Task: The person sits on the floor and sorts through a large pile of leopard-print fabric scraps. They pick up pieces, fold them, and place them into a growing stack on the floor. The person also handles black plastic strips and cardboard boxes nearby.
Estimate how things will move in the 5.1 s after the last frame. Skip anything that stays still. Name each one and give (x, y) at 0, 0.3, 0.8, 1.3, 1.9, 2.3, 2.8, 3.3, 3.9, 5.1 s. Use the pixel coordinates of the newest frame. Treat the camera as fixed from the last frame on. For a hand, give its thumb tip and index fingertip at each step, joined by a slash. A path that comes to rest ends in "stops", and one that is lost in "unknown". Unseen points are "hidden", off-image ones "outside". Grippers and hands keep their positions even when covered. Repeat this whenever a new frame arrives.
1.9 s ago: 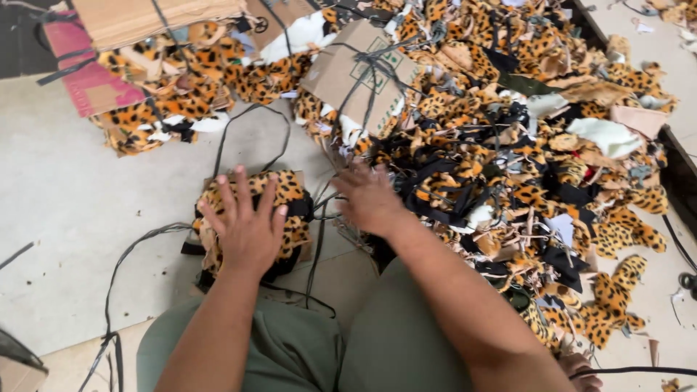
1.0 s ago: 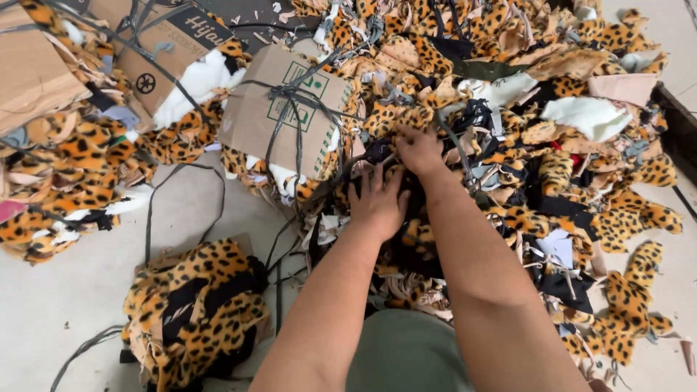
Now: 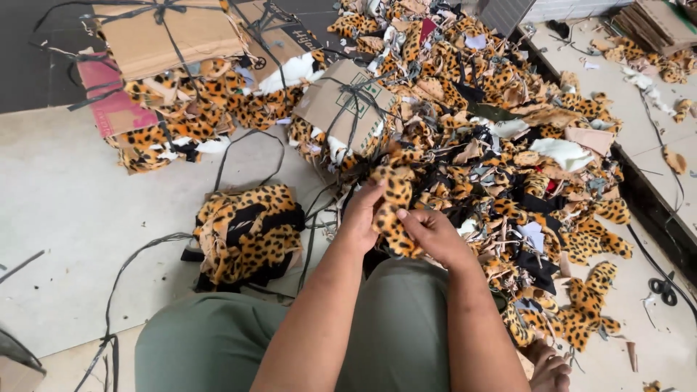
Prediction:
curved leopard-print scrap with tan backing: (393, 207) (388, 177) (338, 166) (229, 168) (239, 213) (225, 198) (236, 199) (218, 200) (233, 197) (207, 207)
left hand: (383, 180)/(389, 177) (384, 165)/(372, 159) (337, 140)/(356, 143) (212, 172)/(230, 163) (221, 214)/(222, 215) (214, 216)/(222, 211) (222, 204)/(224, 197) (225, 203)/(229, 197) (241, 206)/(242, 191) (214, 234)/(215, 235)
right hand: (402, 213)/(414, 242) (428, 201)/(422, 203) (357, 181)/(356, 126) (294, 140)/(291, 140) (267, 208)/(279, 200) (263, 190)/(268, 186) (276, 194)/(280, 186) (241, 190)/(233, 187) (272, 191)/(259, 188) (246, 212)/(246, 200)

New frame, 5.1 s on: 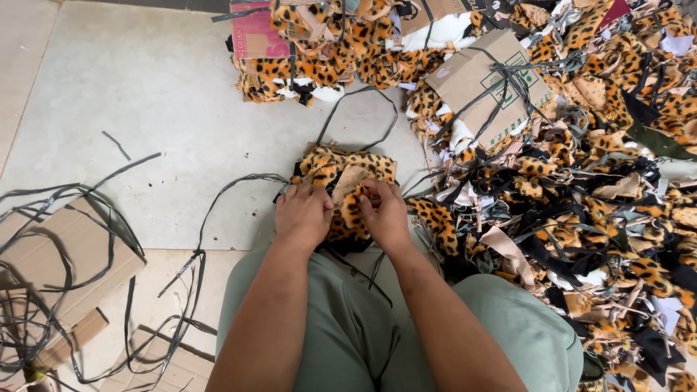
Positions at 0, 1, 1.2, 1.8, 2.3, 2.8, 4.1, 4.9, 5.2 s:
curved leopard-print scrap with tan backing: (348, 192) (361, 182) (366, 190) (366, 190) hidden hidden hidden hidden hidden
small leopard-print scrap: (436, 221) (436, 221) (416, 210) (432, 207) (375, 181) (371, 196) stops
wide orange leopard-print fabric piece: hidden hidden hidden hidden hidden hidden hidden outside (689, 263)
left hand: (329, 210)/(329, 212) (357, 193)/(333, 171) (332, 174)/(319, 152) (356, 193)/(386, 219) (364, 174)/(359, 172) (367, 182)/(365, 169) (533, 265)/(567, 251) (568, 268)/(561, 266) (610, 259)/(623, 265)
right hand: (364, 197)/(366, 184) (336, 223)/(340, 193) (411, 204)/(416, 198) (433, 207)/(444, 207) (399, 191)/(400, 175) (378, 213)/(389, 206) (603, 276)/(590, 262) outside outside

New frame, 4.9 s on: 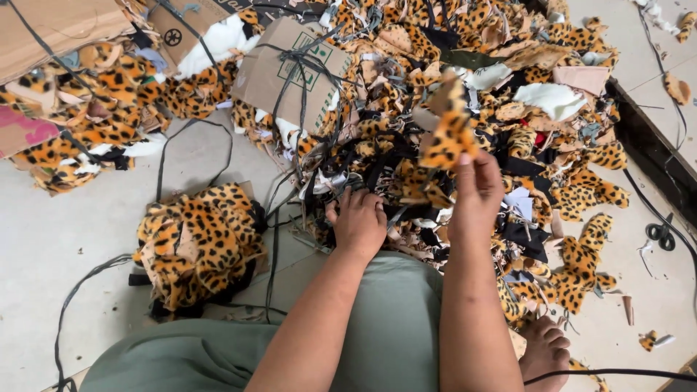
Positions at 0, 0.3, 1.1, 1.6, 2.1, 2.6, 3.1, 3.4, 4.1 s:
wide orange leopard-print fabric piece: (450, 128) (432, 160) (295, 237) (159, 249) (161, 218) (154, 219) (171, 222) (175, 216) (199, 216)
left hand: (378, 206)/(379, 204) (357, 196)/(380, 191) (265, 252)/(282, 230) (131, 264)/(137, 252) (114, 227)/(109, 223) (145, 234)/(122, 215) (172, 242)/(163, 221) (172, 225)/(161, 198) (413, 198)/(417, 183)
right hand: (464, 157)/(461, 152) (453, 172)/(451, 169) (294, 231)/(285, 217) (164, 221)/(166, 209) (180, 211)/(191, 193) (161, 239)/(143, 218) (173, 259)/(154, 225) (226, 251)/(216, 223) (446, 172)/(450, 168)

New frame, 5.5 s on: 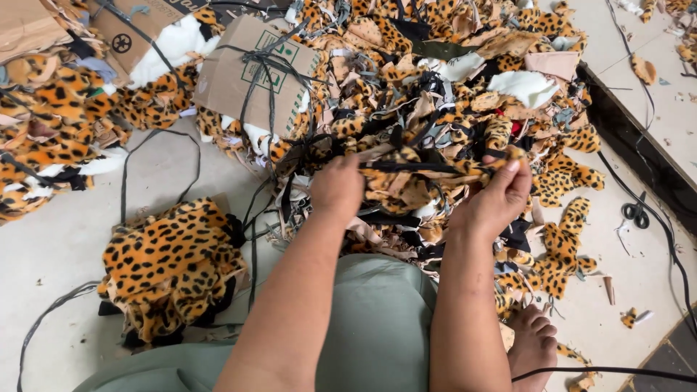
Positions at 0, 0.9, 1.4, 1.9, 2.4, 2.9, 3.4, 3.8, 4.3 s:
long leopard-print fabric strip: (457, 171) (541, 185) (392, 189) (482, 148) (543, 145) (541, 170) (578, 181) (600, 189) (587, 181)
black fabric strip: (408, 168) (452, 183) (425, 174) (400, 166) (385, 166) (424, 154) (367, 166) (347, 181) (335, 199)
left hand: (356, 175)/(354, 167) (410, 196)/(412, 152) (379, 175)/(377, 179) (348, 189)/(334, 154) (366, 238)/(371, 195) (419, 177)/(419, 139) (328, 173)/(334, 177) (282, 187)/(292, 181) (279, 181)/(273, 166)
right hand: (522, 163)/(518, 149) (607, 181)/(615, 157) (391, 185)/(398, 177) (516, 152)/(509, 140) (594, 170)/(596, 146) (593, 175)/(592, 153) (659, 213)/(655, 184) (682, 236)/outside (638, 206)/(657, 183)

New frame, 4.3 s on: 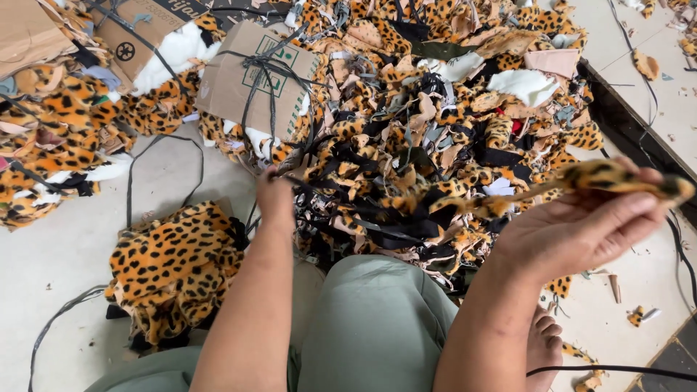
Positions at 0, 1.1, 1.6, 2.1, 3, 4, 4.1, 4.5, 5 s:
long leopard-print fabric strip: (594, 181) (449, 165) (454, 161) (541, 175) (422, 142) (568, 182) (568, 180) (458, 158) (458, 164)
black fabric strip: (338, 198) (383, 228) (404, 193) (366, 186) hidden (415, 201) (415, 200) (406, 191) (402, 182)
left hand: (281, 181)/(275, 166) (378, 188)/(388, 172) (422, 200)/(417, 171) (333, 193)/(340, 183) (411, 151)/(414, 172) (344, 226)/(358, 195) (344, 225)/(356, 196) (394, 200)/(403, 183) (401, 192)/(387, 178)
right hand: (646, 206)/(666, 183) (481, 149)/(478, 152) (469, 146)/(470, 143) (585, 167)/(582, 152) (409, 167)/(424, 140) (593, 175)/(584, 148) (591, 173)/(582, 149) (465, 153)/(458, 144) (458, 167)/(452, 147)

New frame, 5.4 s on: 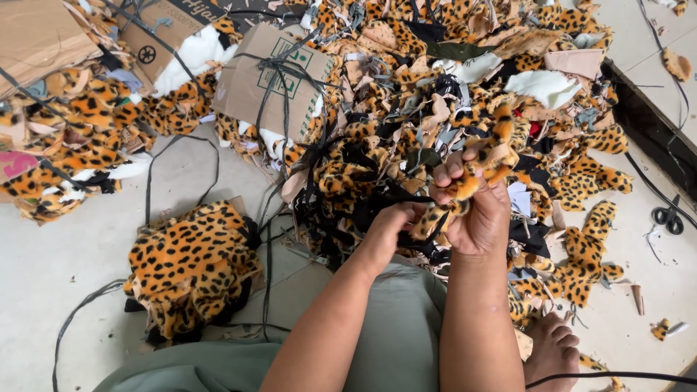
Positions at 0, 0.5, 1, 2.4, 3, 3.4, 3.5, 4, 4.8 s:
long leopard-print fabric strip: (470, 177) (537, 180) (620, 253) (115, 289) (130, 281) (112, 268) (74, 285) (41, 272) (139, 296)
black fabric strip: (397, 203) (391, 196) (389, 220) hidden hidden hidden hidden hidden hidden
left hand: (416, 205)/(428, 204) (411, 209)/(409, 220) (367, 202)/(359, 208) (91, 315)/(96, 305) (109, 320)/(112, 281) (45, 312)/(66, 301) outside/(7, 289) outside (89, 323)/(87, 316)
right hand: (475, 170)/(469, 154) (533, 164)/(544, 159) outside (101, 294)/(110, 285) (114, 289)/(110, 297) (149, 235)/(137, 242) (153, 252)/(140, 262) (113, 313)/(111, 295) (184, 279)/(194, 267)

